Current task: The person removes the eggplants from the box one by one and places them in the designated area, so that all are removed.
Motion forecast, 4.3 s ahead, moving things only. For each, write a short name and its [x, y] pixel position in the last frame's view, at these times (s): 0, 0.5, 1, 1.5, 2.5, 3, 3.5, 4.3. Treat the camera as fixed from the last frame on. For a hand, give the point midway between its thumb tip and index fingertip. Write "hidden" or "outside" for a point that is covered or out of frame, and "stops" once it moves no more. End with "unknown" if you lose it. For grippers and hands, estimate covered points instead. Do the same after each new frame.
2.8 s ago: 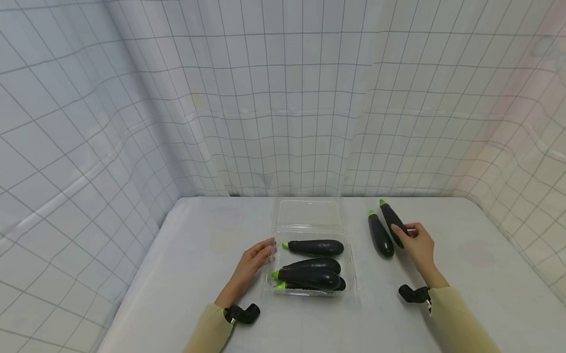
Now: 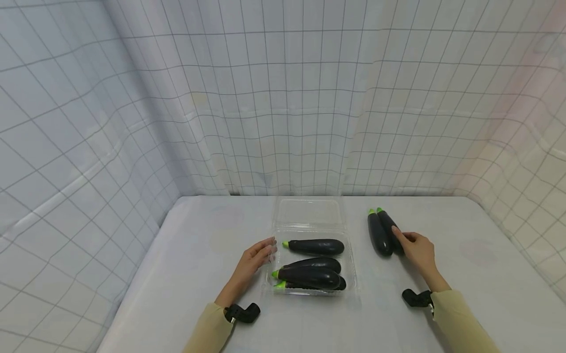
right hand: [390, 232] [390, 226] [374, 220] [342, 226] [303, 278] [301, 277] [302, 276] [304, 274]

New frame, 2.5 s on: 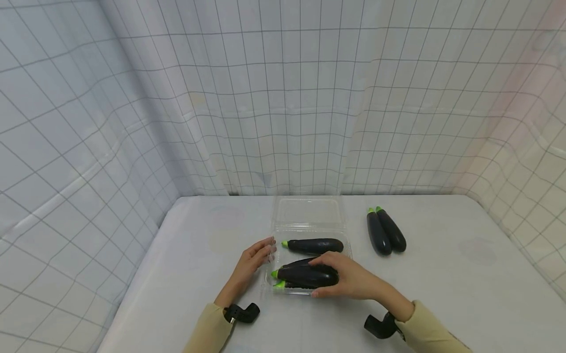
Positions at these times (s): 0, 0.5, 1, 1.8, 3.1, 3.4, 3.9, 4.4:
dark purple eggplant: [308, 276] [308, 275] [308, 274] [308, 272] [312, 251] [314, 248] [322, 236] [334, 228]
right hand: [303, 278] [301, 277] [302, 276] [304, 274] [312, 256] [314, 255] [321, 248] [331, 239]

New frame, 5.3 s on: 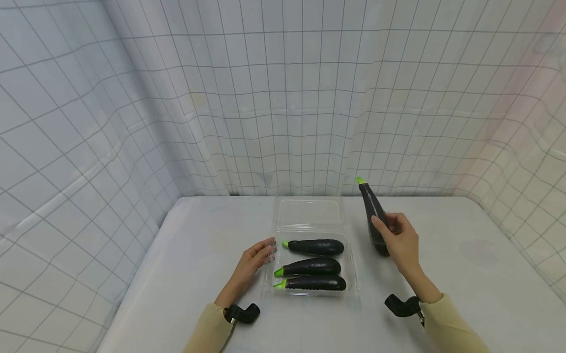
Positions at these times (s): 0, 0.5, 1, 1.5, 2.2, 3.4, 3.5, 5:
dark purple eggplant: [373, 207] [392, 204] [405, 207] [406, 216] [405, 224] [402, 226] stops
right hand: [369, 218] [388, 211] [400, 212] [404, 219] [404, 227] [402, 230] [402, 230] [394, 211]

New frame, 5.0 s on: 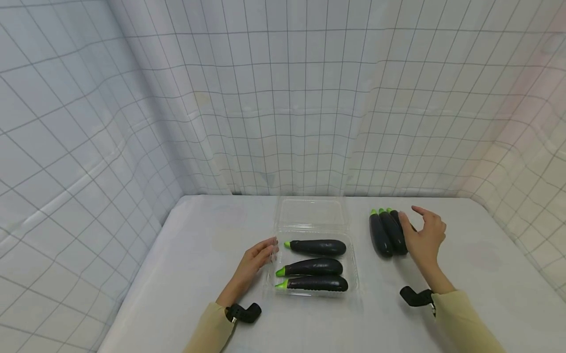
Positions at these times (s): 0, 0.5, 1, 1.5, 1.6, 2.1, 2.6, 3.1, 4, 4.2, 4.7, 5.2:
dark purple eggplant: [311, 268] [311, 268] [311, 268] [311, 268] [311, 268] [311, 268] [310, 267] [310, 268] [310, 263] [309, 261] [309, 257] [307, 246]
right hand: [397, 212] [351, 219] [317, 241] [304, 254] [303, 255] [300, 261] [301, 262] [302, 265] [301, 261] [300, 260] [300, 256] [299, 249]

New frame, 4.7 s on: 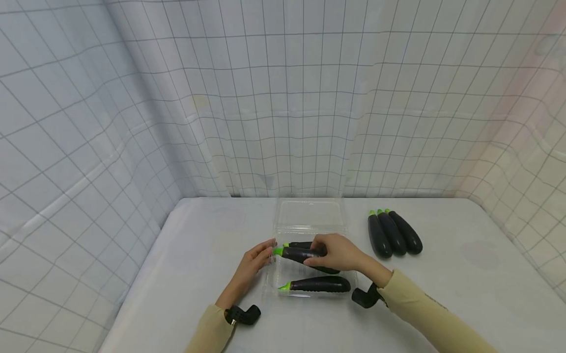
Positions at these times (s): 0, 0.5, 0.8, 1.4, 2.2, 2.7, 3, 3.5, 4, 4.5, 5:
dark purple eggplant: [308, 258] [306, 247] [307, 238] [318, 221] [366, 196] [398, 191] [416, 196] [423, 211] [420, 219] [419, 222] [417, 224]
right hand: [299, 258] [298, 250] [300, 242] [313, 227] [361, 202] [392, 195] [410, 199] [419, 210] [415, 217] [414, 219] [412, 222]

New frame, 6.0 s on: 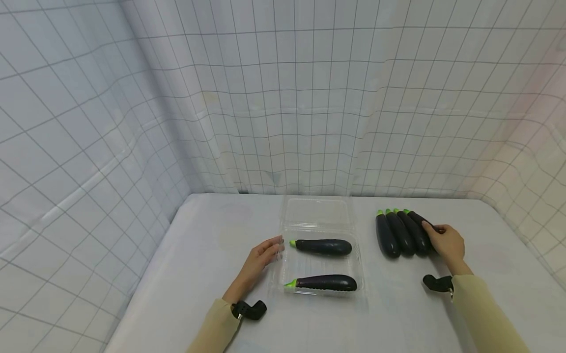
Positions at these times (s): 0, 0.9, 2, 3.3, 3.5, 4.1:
right hand: [422, 225] [425, 228] [432, 218] [338, 220] [329, 226] [319, 239]

